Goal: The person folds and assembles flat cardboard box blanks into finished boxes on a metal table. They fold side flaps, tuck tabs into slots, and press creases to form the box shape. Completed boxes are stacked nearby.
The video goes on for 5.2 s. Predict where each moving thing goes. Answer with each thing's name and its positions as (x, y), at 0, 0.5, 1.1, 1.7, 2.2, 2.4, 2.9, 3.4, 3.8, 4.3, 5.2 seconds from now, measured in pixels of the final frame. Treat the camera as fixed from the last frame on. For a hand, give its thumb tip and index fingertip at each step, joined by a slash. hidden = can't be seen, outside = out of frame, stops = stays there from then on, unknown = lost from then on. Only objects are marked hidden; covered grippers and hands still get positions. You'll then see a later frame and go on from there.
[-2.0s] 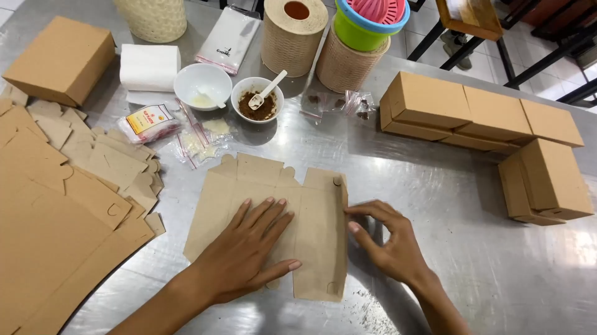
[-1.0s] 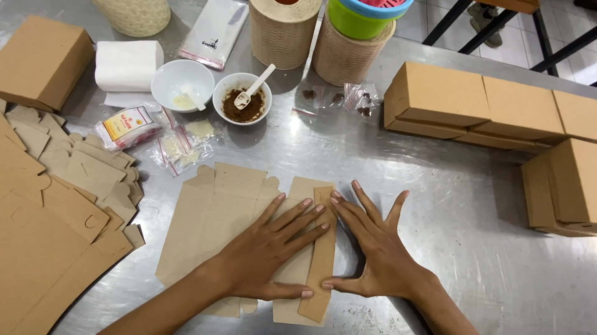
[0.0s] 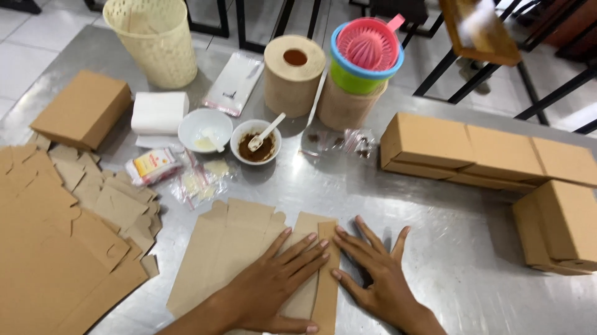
left hand: (319, 333)/(329, 255) (320, 325)/(332, 255) (322, 331)/(331, 254) (322, 331)/(333, 255) (320, 330)/(332, 254) (321, 331)/(331, 254) outside/(333, 267) (321, 334)/(331, 268) (319, 328)/(331, 266) stops
right hand: (332, 274)/(333, 235) (338, 259)/(332, 242) (334, 266)/(332, 243) (324, 310)/(335, 230) (325, 312)/(333, 236) (328, 295)/(337, 233) (338, 272)/(345, 230) (338, 266)/(347, 227) (325, 313)/(330, 237) (326, 332)/(333, 231) (336, 265)/(347, 222)

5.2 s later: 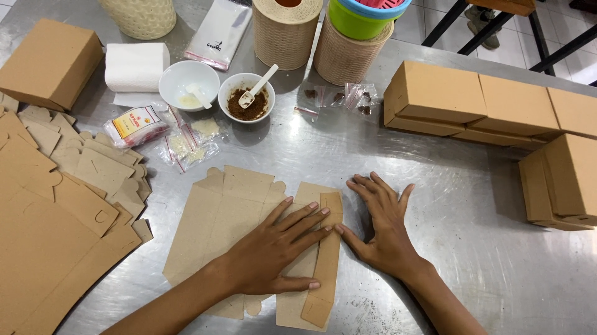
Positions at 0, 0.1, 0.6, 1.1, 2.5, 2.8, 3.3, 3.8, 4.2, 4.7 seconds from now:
flat brown cardboard box blank: (255, 245) (254, 244) (255, 244) (254, 244) (255, 244) (255, 244) (254, 246) (255, 246) (254, 244) (264, 232)
left hand: (320, 287)/(332, 228) (320, 288)/(331, 229) (321, 288)/(332, 230) (321, 288)/(330, 230) (320, 287)/(332, 229) (320, 287)/(332, 229) (309, 255)/(315, 196) (241, 210)/(241, 166) (239, 197)/(232, 171) (226, 185)/(225, 175)
right hand: (336, 228)/(347, 184) (333, 235)/(342, 190) (324, 281)/(328, 207) (324, 296)/(321, 213) (325, 275)/(335, 195) (325, 296)/(333, 199) (326, 259)/(343, 190) (342, 219)/(358, 178) (337, 234)/(352, 195) (363, 234)/(376, 180)

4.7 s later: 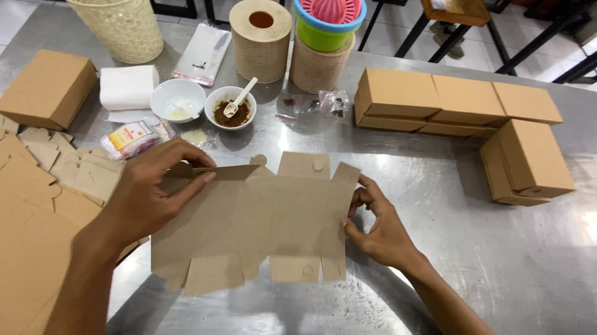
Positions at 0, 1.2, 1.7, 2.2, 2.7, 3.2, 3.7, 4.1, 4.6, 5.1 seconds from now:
flat brown cardboard box blank: (252, 221) (240, 258) stops
left hand: (214, 178)/(213, 169) (289, 281)/(287, 222) (311, 296)/(313, 210) (303, 316)/(316, 230) (308, 288)/(310, 218) (308, 290)/(310, 217) (306, 288)/(309, 220) (309, 289)/(305, 215) stops
right hand: (343, 220)/(350, 171) (326, 252)/(305, 235) (313, 253)/(316, 199) (324, 226)/(330, 224) (316, 246)/(323, 244) (311, 281)/(322, 279) (302, 300)/(313, 295) (309, 270)/(307, 236) (321, 226)/(313, 214) (313, 261)/(308, 205)

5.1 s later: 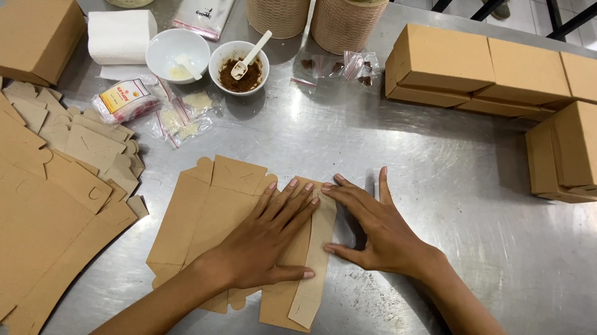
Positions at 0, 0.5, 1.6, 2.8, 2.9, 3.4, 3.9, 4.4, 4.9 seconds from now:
right hand: (324, 250)/(324, 189) (312, 301)/(321, 192) (328, 221)/(337, 173) (310, 292)/(321, 190) (308, 297)/(320, 191) (317, 273)/(325, 185) (327, 234)/(330, 180) (332, 217)/(330, 182) (318, 271)/(329, 180)

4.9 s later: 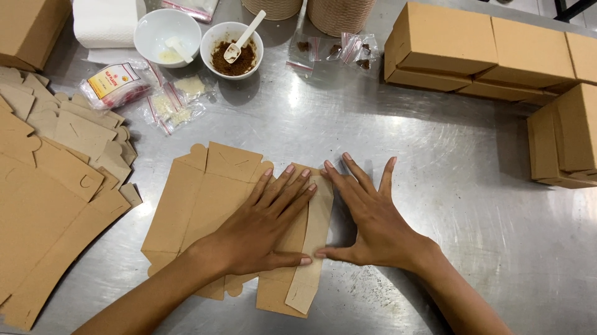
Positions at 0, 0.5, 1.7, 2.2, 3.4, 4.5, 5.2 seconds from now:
flat brown cardboard box blank: (239, 223) (240, 224) (237, 225) (242, 227) (231, 201) (235, 209) (235, 206)
left hand: (314, 262)/(317, 185) (314, 264)/(316, 183) (306, 246)/(307, 167) (276, 185)/(289, 153) (192, 129)/(192, 101) (320, 257)/(332, 214) (325, 252)/(327, 216)
right hand: (315, 258)/(326, 166) (307, 285)/(319, 176) (333, 219)/(305, 203) (340, 234)/(334, 237) (314, 232)/(310, 203) (332, 205)/(325, 189) (342, 211)/(349, 206)

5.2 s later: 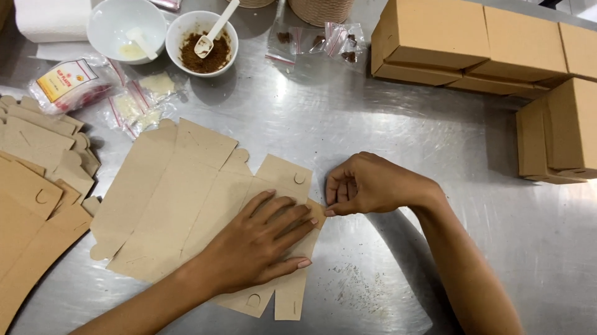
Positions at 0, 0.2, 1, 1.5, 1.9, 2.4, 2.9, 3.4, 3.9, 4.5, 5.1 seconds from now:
left hand: (312, 262)/(313, 223) (311, 261)/(314, 222) (316, 278)/(320, 225) (317, 279)/(319, 225) (324, 279)/(318, 226) (315, 271)/(316, 229) (288, 317)/(315, 226) (279, 329)/(315, 228) (274, 248)/(316, 231) outside/(316, 239) (297, 297)/(312, 248)
right hand: (329, 216)/(336, 211) (329, 215)/(337, 210) (327, 210)/(336, 209) (313, 204)/(338, 207) (305, 199)/(338, 204) (325, 212)/(335, 208) (312, 203)/(336, 206) (311, 200)/(338, 207) (324, 213)/(333, 212) (323, 207)/(333, 211) (316, 204)/(331, 204)

